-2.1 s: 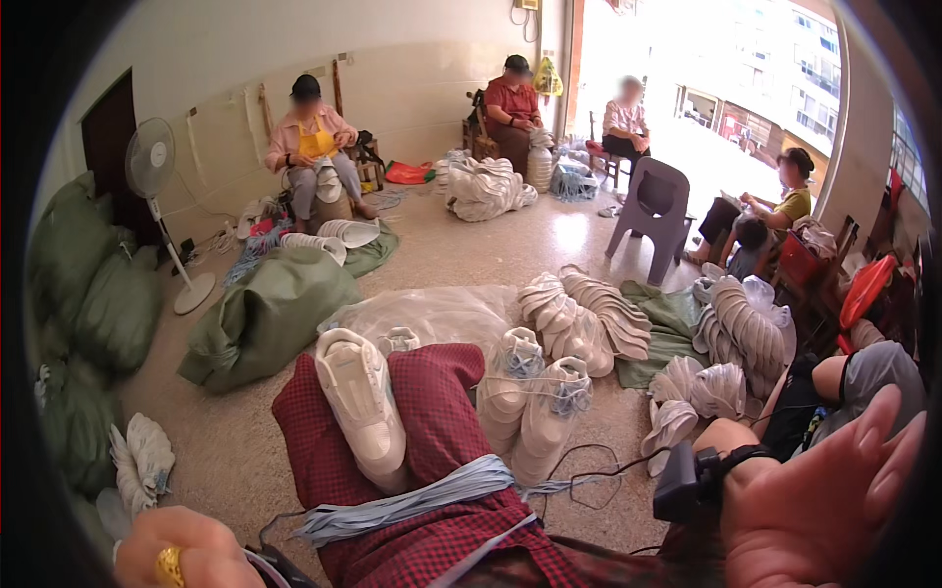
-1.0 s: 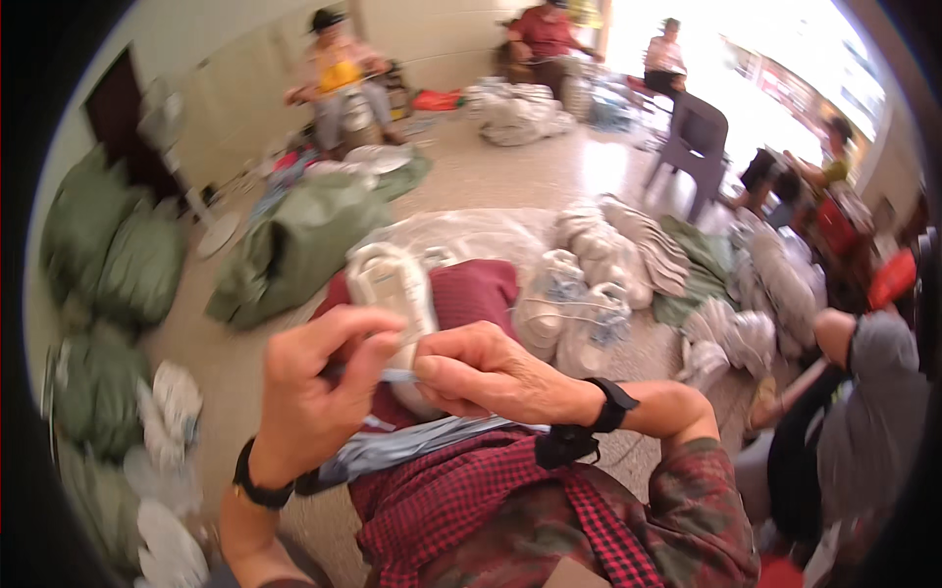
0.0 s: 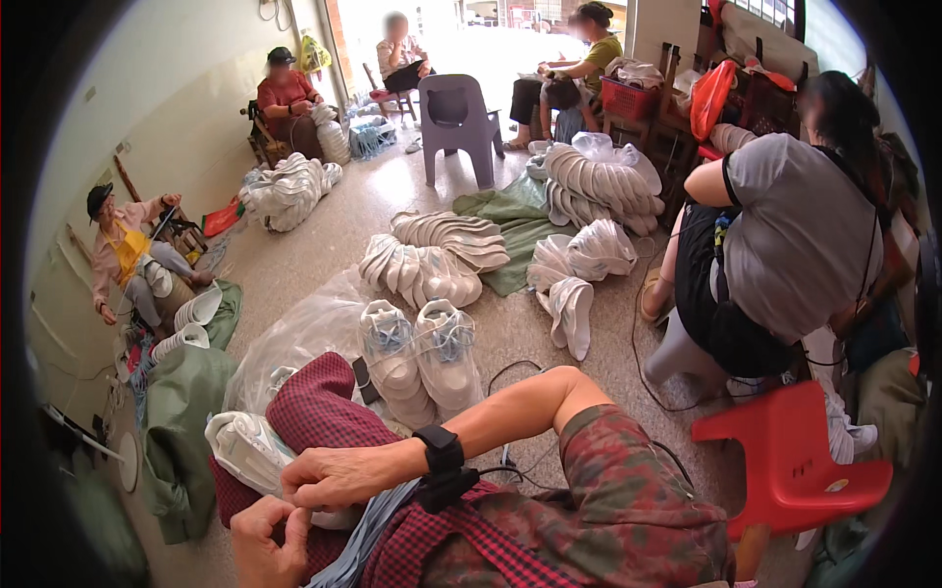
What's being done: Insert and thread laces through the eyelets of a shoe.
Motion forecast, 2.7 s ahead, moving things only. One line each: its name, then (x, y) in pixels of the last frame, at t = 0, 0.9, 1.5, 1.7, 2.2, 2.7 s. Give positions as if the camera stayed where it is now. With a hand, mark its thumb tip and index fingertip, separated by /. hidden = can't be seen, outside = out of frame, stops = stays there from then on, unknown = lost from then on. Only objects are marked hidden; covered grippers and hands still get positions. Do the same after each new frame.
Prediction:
light blue shoelace: (299, 507) hidden hidden hidden (283, 470) (284, 478)
left hand: (298, 511)/(298, 514) (270, 481)/(261, 481) (275, 475)/(267, 479) (275, 474)/(267, 478) (278, 473)/(268, 476) (284, 484)/(275, 482)
right hand: (297, 500)/(307, 509) (283, 466)/(284, 458) (288, 458)/(289, 450) (293, 454)/(294, 448) (286, 463)/(290, 455) (282, 470)/(288, 460)

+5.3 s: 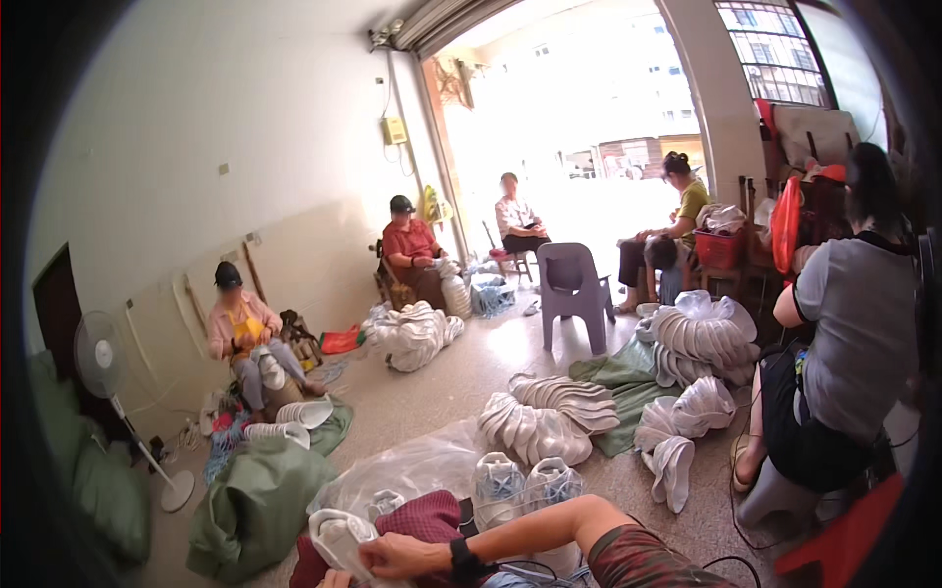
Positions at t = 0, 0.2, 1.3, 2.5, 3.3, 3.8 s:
light blue shoelace: hidden hidden (361, 573) (400, 583) (378, 568) (377, 568)
right hand: (377, 564)/(375, 559) (375, 573)/(372, 568) (603, 325)/(604, 324) (628, 255)/(622, 236) (400, 554)/(397, 550) (404, 558)/(403, 551)

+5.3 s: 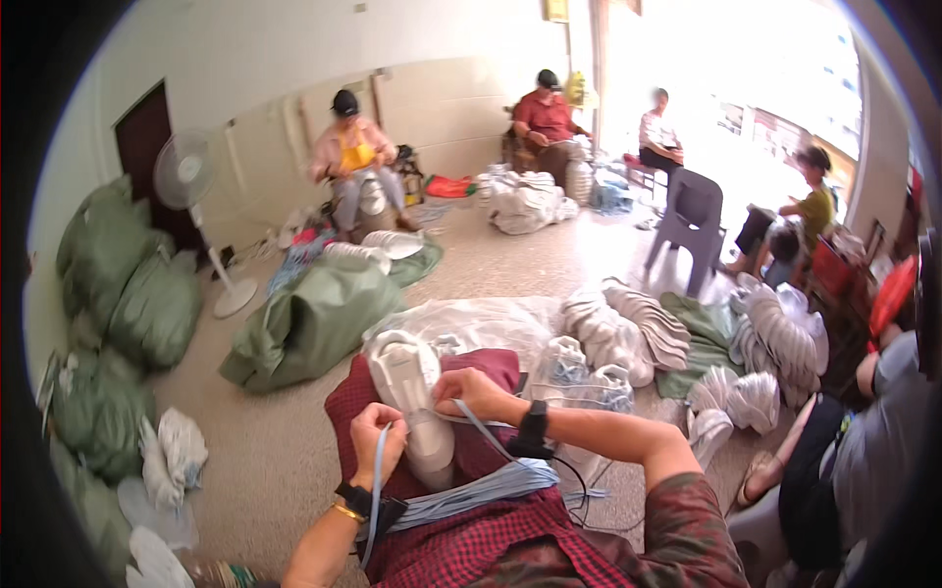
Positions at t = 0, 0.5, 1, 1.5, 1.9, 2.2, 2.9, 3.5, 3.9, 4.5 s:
light blue shoelace: (419, 415) (409, 471) (425, 418) (417, 416) (423, 414) (418, 412) (424, 429) (474, 399) (422, 399) (426, 399)
left hand: (400, 420)/(398, 416) (391, 421)/(400, 398) (409, 417)/(409, 398) (407, 410)/(415, 396) (410, 403)/(415, 390) (408, 404)/(415, 391) (420, 392)/(421, 383) (436, 397)/(432, 394) (389, 325)/(398, 322) (408, 326)/(420, 323)
right hand: (439, 410)/(437, 401) (436, 401)/(414, 396) (463, 394)/(446, 394) (457, 398)/(448, 383) (451, 392)/(444, 377) (461, 378)/(443, 377) (449, 378)/(450, 376) (444, 317)/(445, 323) (424, 311)/(422, 326) (413, 304)/(410, 317)

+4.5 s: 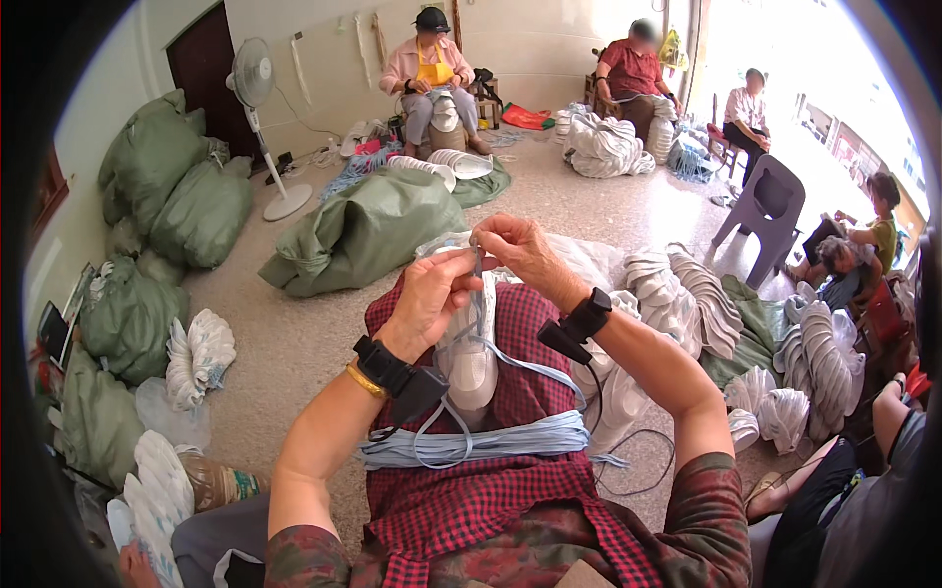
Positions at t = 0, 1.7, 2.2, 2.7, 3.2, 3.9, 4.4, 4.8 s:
light blue shoelace: (475, 335) (460, 341) (457, 343) (454, 345) (471, 339) (459, 339) (468, 313) (456, 312)
right hand: (479, 231)/(473, 244) (518, 327)/(509, 320) (482, 269)/(466, 226) (456, 233)/(460, 245) (451, 233)/(457, 246) (427, 217)/(434, 217) (416, 126)/(428, 121) (326, 178)/(333, 200)

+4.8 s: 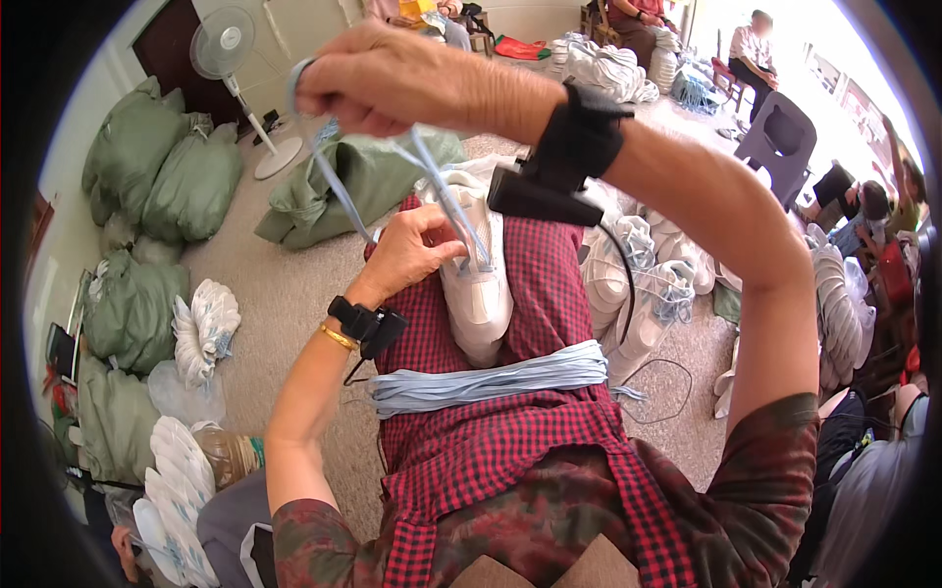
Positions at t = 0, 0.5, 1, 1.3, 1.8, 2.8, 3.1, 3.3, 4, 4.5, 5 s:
light blue shoelace: (464, 235) (498, 237) (474, 268) (480, 270) (470, 251) (461, 264) (468, 266) (479, 269) (474, 265) (463, 272) (493, 261)
left hand: (458, 242)/(459, 232) (490, 299)/(472, 286) (496, 333)/(490, 287) (491, 329)/(495, 291) (427, 233)/(428, 228) (324, 190)/(332, 215) (247, 238)/(253, 246) (249, 241)/(258, 243) (437, 268)/(434, 258) (397, 274)/(398, 270) (138, 251)/(142, 229)
right hand: (303, 98)/(314, 123) (523, 61)/(525, 87) (499, 272)/(490, 262) (507, 275)/(496, 270) (287, 86)/(330, 102) outside (712, 38)/(712, 51) (671, 163)/(670, 178) (518, 258)/(520, 251) (527, 260)/(536, 255) (771, 167)/(773, 166)

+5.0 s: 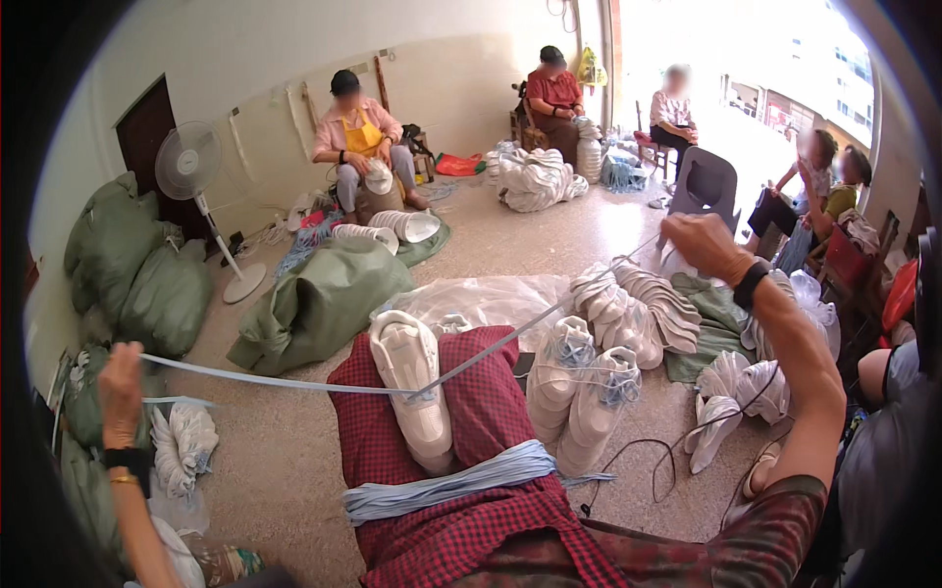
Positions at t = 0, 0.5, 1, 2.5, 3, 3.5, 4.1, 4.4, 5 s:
light blue shoelace: (419, 391) (417, 393) (397, 431) (426, 404) (425, 399) (425, 403) (430, 409) (425, 408) (422, 393)
right hand: (675, 235)/(676, 234) (821, 144)/(816, 135) (692, 247)/(681, 229) (448, 385)/(450, 380) (452, 378)/(454, 374) (439, 389)/(425, 374) (448, 398)/(430, 380) (447, 395)/(436, 387) (438, 390)/(435, 377)

